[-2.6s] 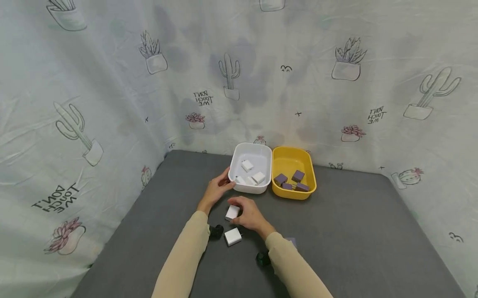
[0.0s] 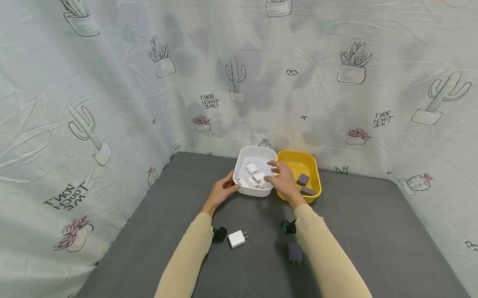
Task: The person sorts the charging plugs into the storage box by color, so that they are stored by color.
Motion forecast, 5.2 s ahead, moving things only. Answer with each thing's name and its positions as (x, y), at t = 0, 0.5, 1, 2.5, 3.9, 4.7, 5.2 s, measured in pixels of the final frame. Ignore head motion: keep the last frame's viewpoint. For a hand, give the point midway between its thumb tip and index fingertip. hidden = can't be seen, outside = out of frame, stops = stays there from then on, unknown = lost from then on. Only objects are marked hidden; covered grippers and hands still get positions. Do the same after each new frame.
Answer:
white charging plug: (237, 239) (237, 239) (237, 239) (236, 240) (254, 196) (264, 169) (268, 182)
right hand: (264, 171) (260, 179) (252, 193) (234, 239) (254, 192) (265, 168) (270, 160)

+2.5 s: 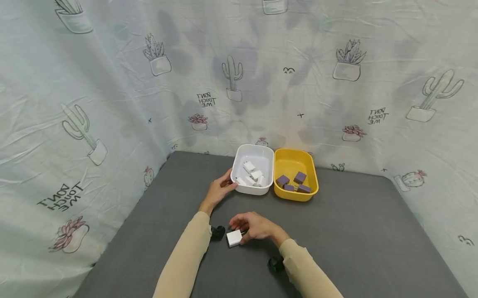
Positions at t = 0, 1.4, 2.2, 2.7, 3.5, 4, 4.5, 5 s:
white charging plug: (234, 238) (251, 194) (261, 167) (266, 180) stops
right hand: (232, 238) (252, 191) (263, 166) (267, 159) (272, 164) (278, 174) (286, 186) (288, 208)

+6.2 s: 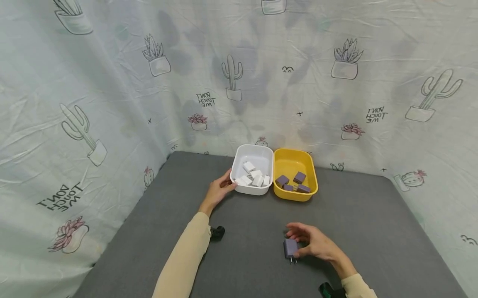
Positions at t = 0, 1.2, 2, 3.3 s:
purple charging plug: (291, 248) (290, 221) (296, 181) (295, 182)
right hand: (288, 242) (290, 214) (298, 176) (313, 160)

